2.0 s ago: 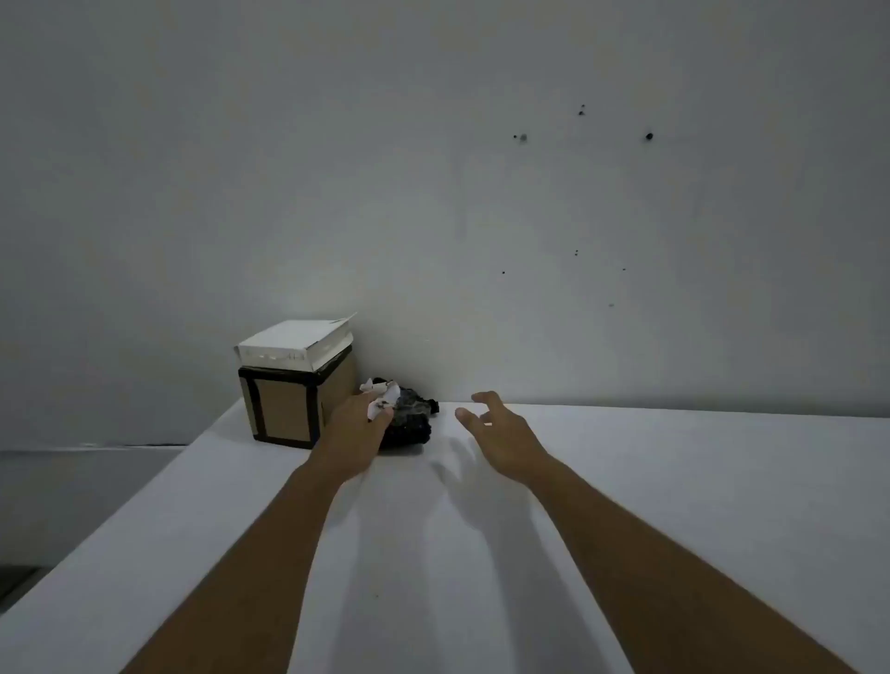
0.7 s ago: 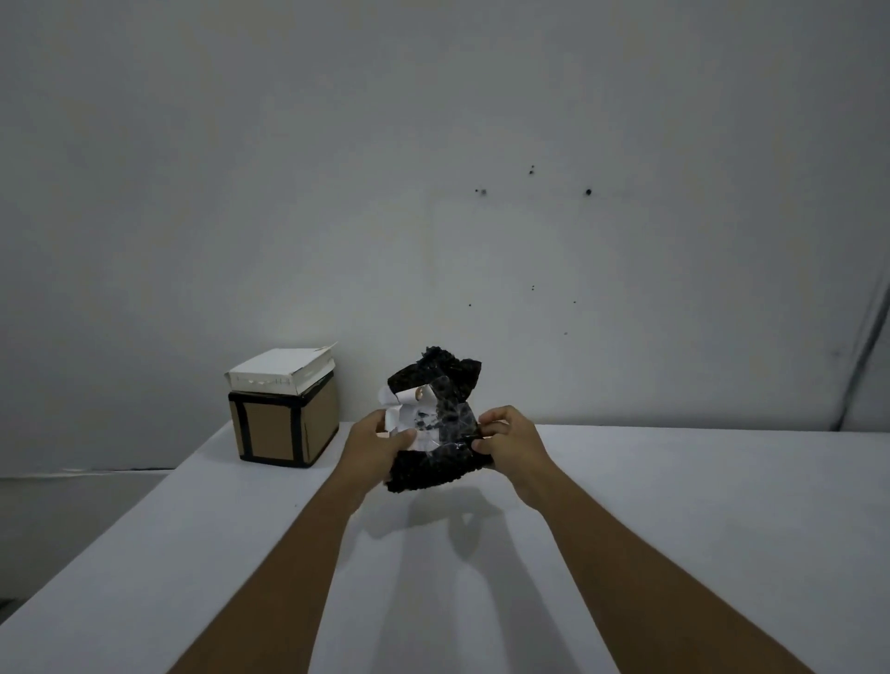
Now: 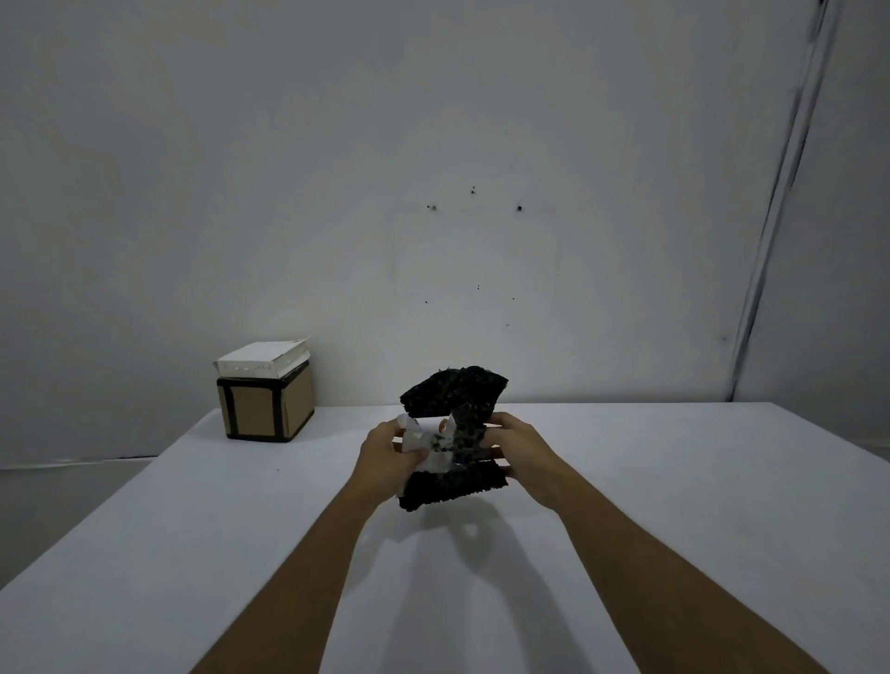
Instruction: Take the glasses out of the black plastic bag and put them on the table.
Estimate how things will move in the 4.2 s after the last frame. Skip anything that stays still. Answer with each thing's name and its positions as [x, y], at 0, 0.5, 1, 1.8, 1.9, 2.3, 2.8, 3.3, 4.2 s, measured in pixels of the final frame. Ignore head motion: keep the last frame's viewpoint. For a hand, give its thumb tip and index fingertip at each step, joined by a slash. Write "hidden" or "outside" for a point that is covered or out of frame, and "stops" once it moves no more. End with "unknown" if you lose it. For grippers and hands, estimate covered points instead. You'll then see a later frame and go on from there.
black plastic bag: [453, 438] [466, 476] [466, 483] [464, 501] [465, 501] [464, 503] [462, 505] [461, 502] [467, 494]
left hand: [424, 447]/[421, 425] [443, 447]/[443, 439] [437, 445]/[441, 460] [442, 450]/[426, 454] [440, 450]/[433, 428] [433, 465]/[464, 432] [434, 473]/[476, 442] [426, 470]/[466, 453] [456, 459]/[472, 443]
right hand: [483, 444]/[471, 422] [491, 423]/[491, 416] [513, 439]/[503, 449] [479, 455]/[486, 430] [479, 454]/[489, 431] [494, 454]/[484, 447] [484, 462]/[486, 434] [497, 461]/[479, 437] [488, 455]/[480, 448]

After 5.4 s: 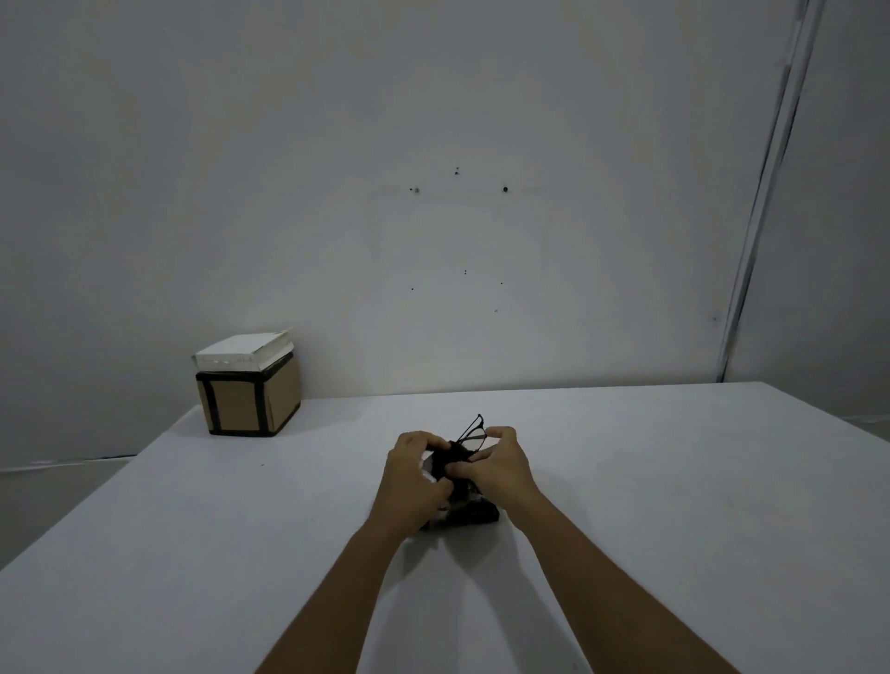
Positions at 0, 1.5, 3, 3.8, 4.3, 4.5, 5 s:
black plastic bag: [463, 492] [459, 461] [440, 463] stops
black-framed glasses: [473, 435] [513, 399] [641, 400] [646, 404] stops
left hand: [445, 479]/[449, 446] [452, 450]/[414, 412] [624, 422]/[605, 388] [634, 419]/[626, 395] [624, 417]/[618, 394] stops
right hand: [443, 464]/[480, 432] [526, 375]/[530, 380] [683, 380]/[676, 389] [682, 396]/[668, 392] [683, 413]/[676, 397] [680, 417]/[675, 395] [681, 420]/[674, 406]

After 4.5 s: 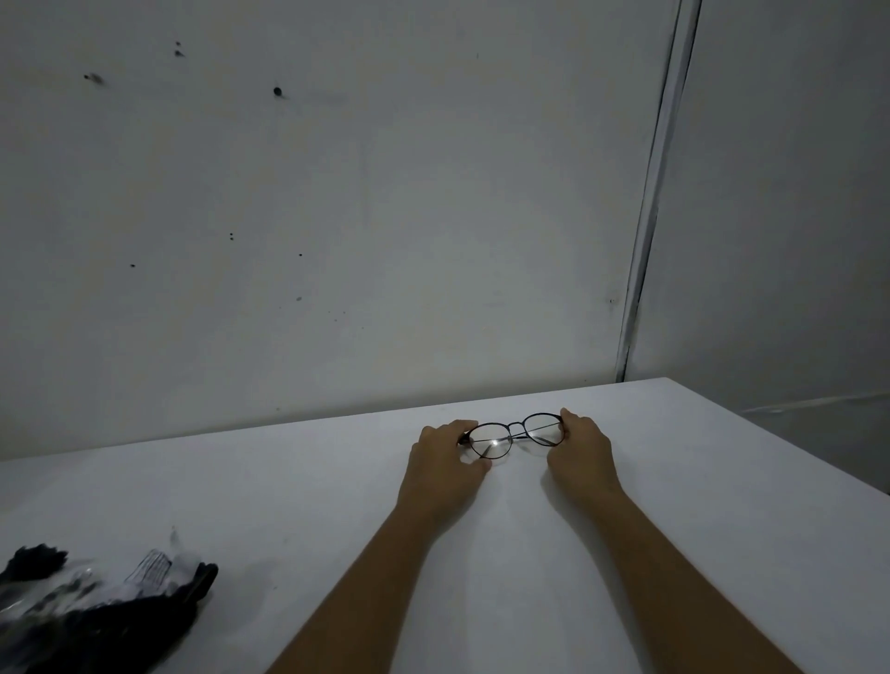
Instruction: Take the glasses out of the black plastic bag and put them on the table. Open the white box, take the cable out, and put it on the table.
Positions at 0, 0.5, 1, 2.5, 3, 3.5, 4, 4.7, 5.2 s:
black plastic bag: [102, 614] [102, 614] [102, 614] [102, 614] [74, 649] [158, 442] [177, 435] [106, 454] [106, 454]
left hand: [487, 456]/[483, 420] [484, 455]/[482, 422] [490, 454]/[473, 412] outside outside [111, 469]/[115, 415] [151, 463]/[152, 420] outside outside
right hand: [567, 449]/[563, 413] [568, 453]/[561, 428] [569, 452]/[567, 416] [118, 600]/[165, 503] outside/[109, 604] [169, 455]/[172, 428] [198, 445]/[219, 418] [27, 406]/[129, 346] outside

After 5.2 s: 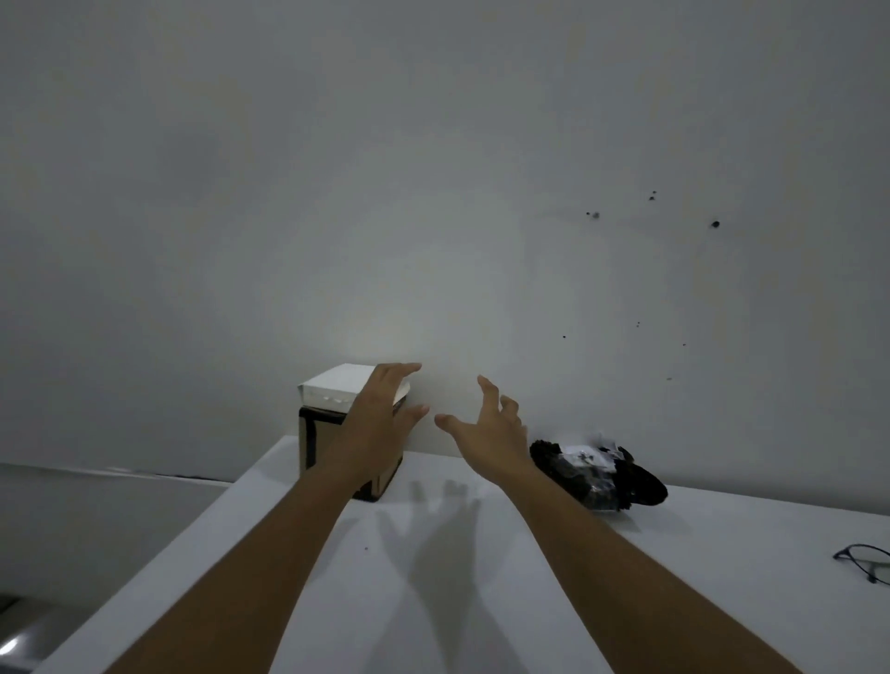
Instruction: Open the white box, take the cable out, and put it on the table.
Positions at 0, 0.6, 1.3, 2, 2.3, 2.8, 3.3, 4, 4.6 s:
white box: [343, 386] [356, 388] [372, 383] [521, 451] [618, 521] [683, 627] [694, 662] [683, 662] outside
left hand: [426, 397]/[420, 357] [334, 395]/[292, 365] [316, 386]/[315, 374] [454, 480]/[469, 470] [571, 588]/[595, 584] outside [656, 580]/[691, 601] [697, 597]/[707, 599] [757, 608]/[706, 569]
right hand: [436, 411]/[478, 373] [377, 403]/[392, 358] [399, 391]/[406, 370] [585, 454]/[582, 435] [704, 541]/[705, 508] outside/[765, 593] outside/[757, 635] [797, 632]/[745, 622] [780, 639]/[770, 672]

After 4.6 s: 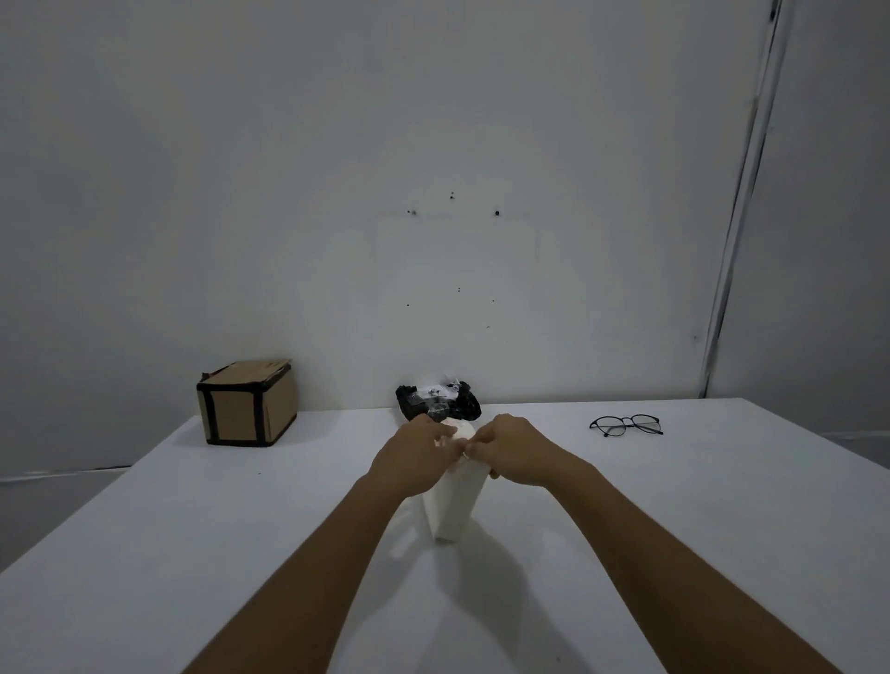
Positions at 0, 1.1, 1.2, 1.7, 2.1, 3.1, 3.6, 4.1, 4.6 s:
white box: [455, 492] [437, 478] [437, 478] [438, 479] [437, 481] [432, 472] stops
left hand: [464, 433]/[455, 425] [427, 429]/[425, 438] [425, 430]/[421, 445] [433, 443]/[423, 440] [425, 450]/[415, 440] [430, 456]/[415, 451] [425, 446]/[406, 470] [429, 452]/[421, 439] [432, 444]/[430, 432]
right hand: [469, 443]/[471, 464] [440, 440]/[458, 446] [442, 435]/[462, 446] [447, 454]/[456, 448] [442, 459]/[450, 454] [437, 474]/[462, 446] [448, 441]/[463, 447] [453, 443]/[444, 453] [450, 453]/[442, 447]

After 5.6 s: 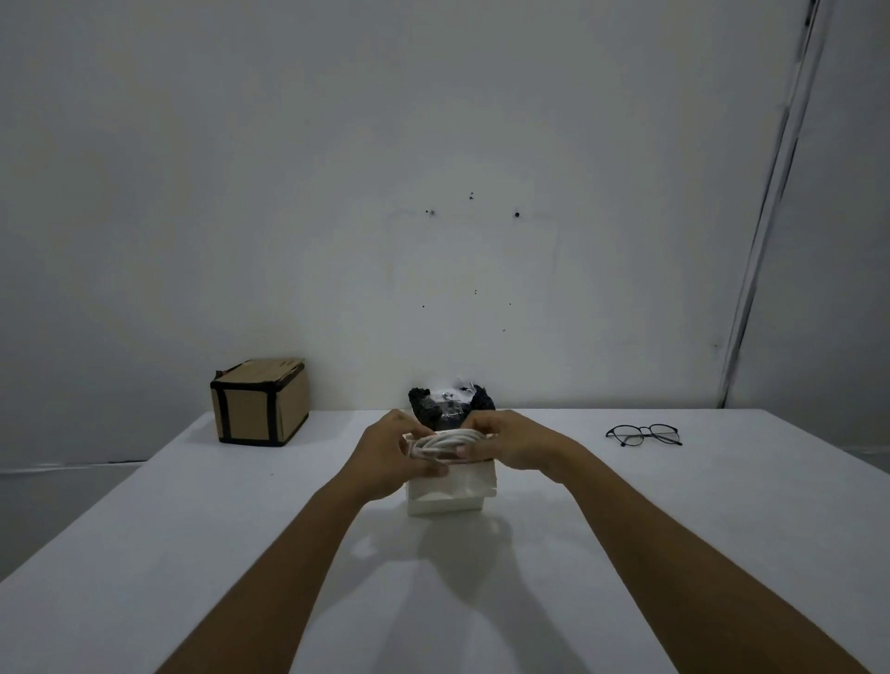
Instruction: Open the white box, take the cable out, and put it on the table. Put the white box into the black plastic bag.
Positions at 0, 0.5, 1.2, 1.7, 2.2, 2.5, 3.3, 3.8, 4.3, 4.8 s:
white box: [449, 482] [449, 475] [439, 531] stops
coiled white cable: [445, 445] [481, 405] [591, 410] [679, 431] [734, 449] [741, 453] [736, 459] stops
left hand: [448, 469]/[438, 438] [459, 422]/[445, 390] [568, 402]/[552, 402] [652, 428]/[638, 426] [718, 467]/[707, 450] [725, 471]/[709, 450] [728, 474]/[697, 437] [696, 453]/[663, 413] [566, 452]/[542, 410] [465, 501]/[444, 446]
right hand: [452, 448]/[461, 444] [494, 382]/[494, 394] [604, 389]/[595, 408] [700, 433]/[686, 424] [759, 444]/[758, 443] [774, 452]/[767, 449] [766, 455]/[770, 443] [727, 432]/[739, 417] [618, 424]/[624, 400] [518, 480]/[516, 443]

